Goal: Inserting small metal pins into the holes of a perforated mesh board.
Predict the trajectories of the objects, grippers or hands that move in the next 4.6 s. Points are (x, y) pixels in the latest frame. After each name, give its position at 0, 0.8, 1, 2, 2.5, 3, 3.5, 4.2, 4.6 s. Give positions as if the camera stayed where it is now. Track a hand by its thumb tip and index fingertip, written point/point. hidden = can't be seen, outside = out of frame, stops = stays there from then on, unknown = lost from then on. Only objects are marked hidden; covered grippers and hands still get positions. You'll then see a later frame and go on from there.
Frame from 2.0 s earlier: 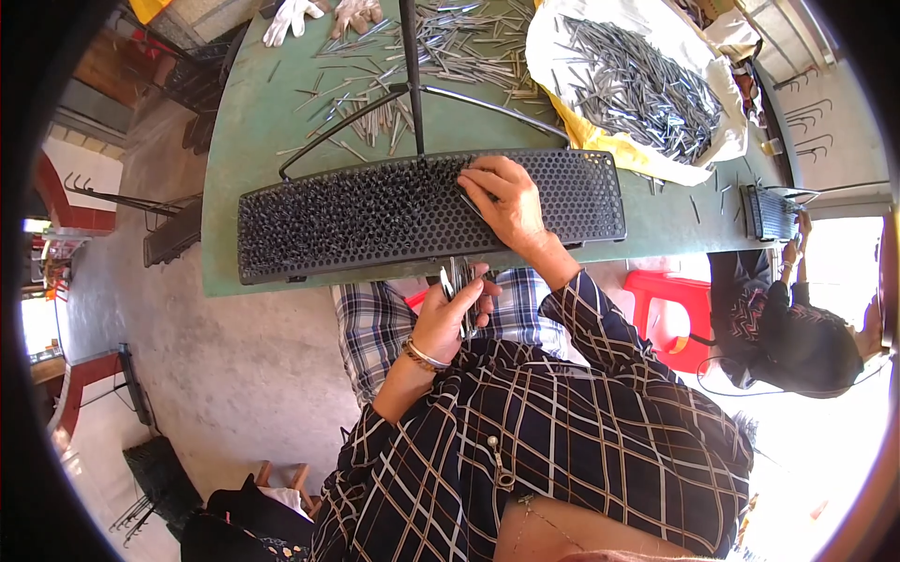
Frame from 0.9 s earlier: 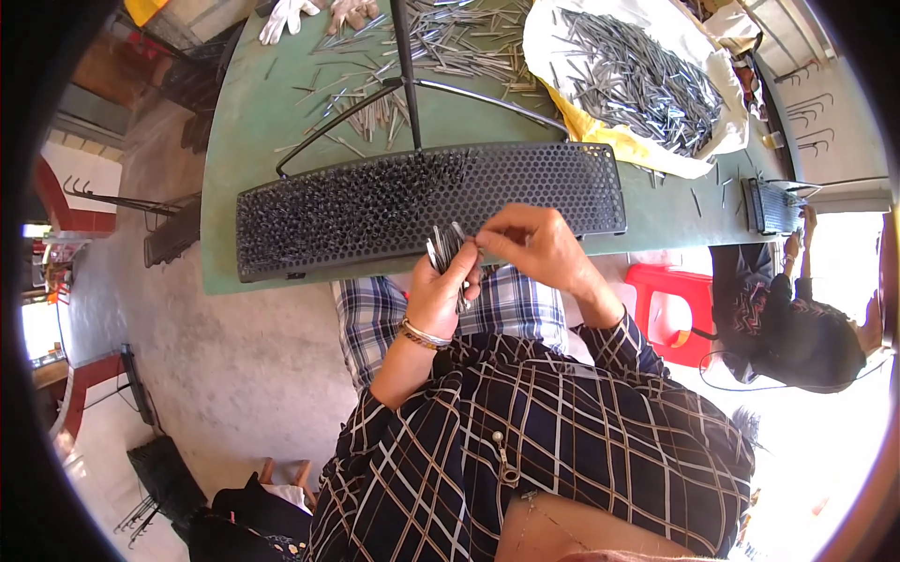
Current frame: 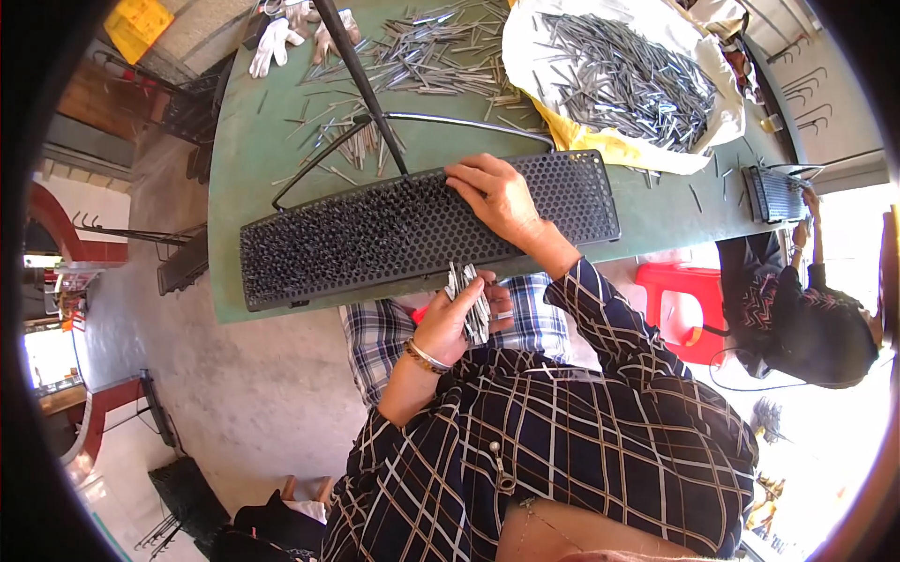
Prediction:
bundle of metal pins: (468, 301) (455, 281) (450, 271) (463, 278) (469, 278) (458, 273) stops
metal pin: hidden hidden hidden (478, 239) (483, 240) (471, 228) (479, 171) hidden hidden
left hand: (480, 280)/(494, 276) (474, 264)/(486, 259) (467, 254)/(482, 247) (478, 261)/(494, 258) (482, 261)/(497, 260) (475, 253)/(490, 249) (485, 255)/(497, 253) (486, 258)/(500, 257) (486, 257)/(497, 250)
right hand: (458, 183)/(456, 170) (465, 230)/(469, 236) (471, 202)/(473, 212) (483, 161)/(484, 149) (475, 172)/(474, 163) (476, 178)/(481, 165) (484, 161)/(485, 152) (471, 176)/(470, 161) (477, 175)/(477, 161)

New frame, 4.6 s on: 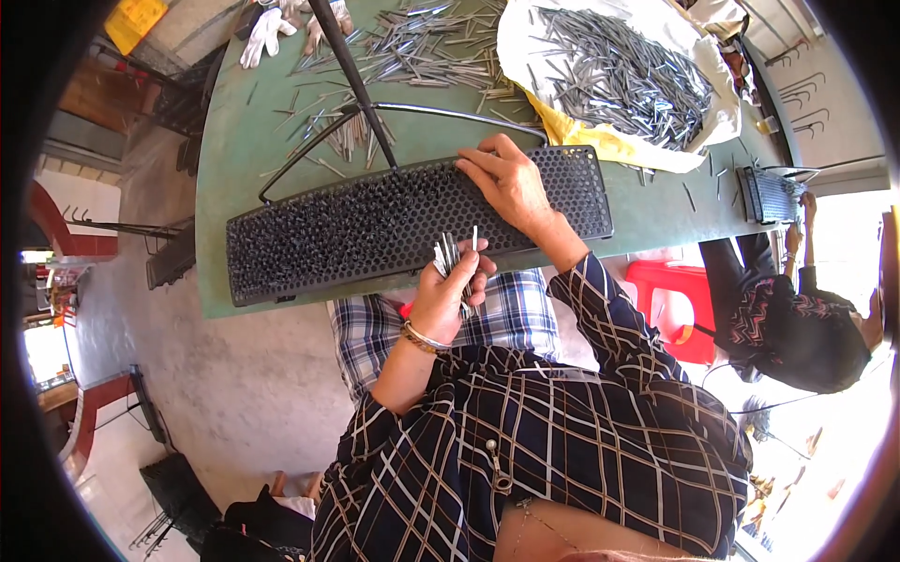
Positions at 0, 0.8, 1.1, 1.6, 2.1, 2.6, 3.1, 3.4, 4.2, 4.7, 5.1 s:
bundle of metal pins: (451, 267) (458, 274) (456, 275) (464, 288) (469, 285) (468, 282) (456, 276) (458, 279) (464, 287) (468, 290) (455, 282)
metal pin: hidden (459, 252) (464, 191) hidden hidden hidden hidden hidden hidden hidden hidden
metal pin: hidden hidden hidden hidden hidden hidden (468, 246) (460, 176) hidden hidden hidden
left hand: (475, 252)/(486, 246) (477, 253)/(489, 247) (478, 255)/(490, 252) (484, 274)/(491, 265) (489, 275)/(492, 271) (481, 272)/(494, 265) (465, 254)/(478, 245) (471, 258)/(481, 247) (474, 271)/(485, 255) (480, 276)/(491, 263) (469, 268)/(479, 254)
right hand: (467, 168)/(468, 154) (459, 236)/(458, 235) (476, 175)/(475, 175) (462, 162)/(465, 154) (461, 172)/(460, 161) (459, 179)/(455, 166) (461, 221)/(462, 223) (468, 158)/(469, 157) (448, 175)/(449, 164) (447, 183)/(444, 170) (449, 198)/(450, 185)

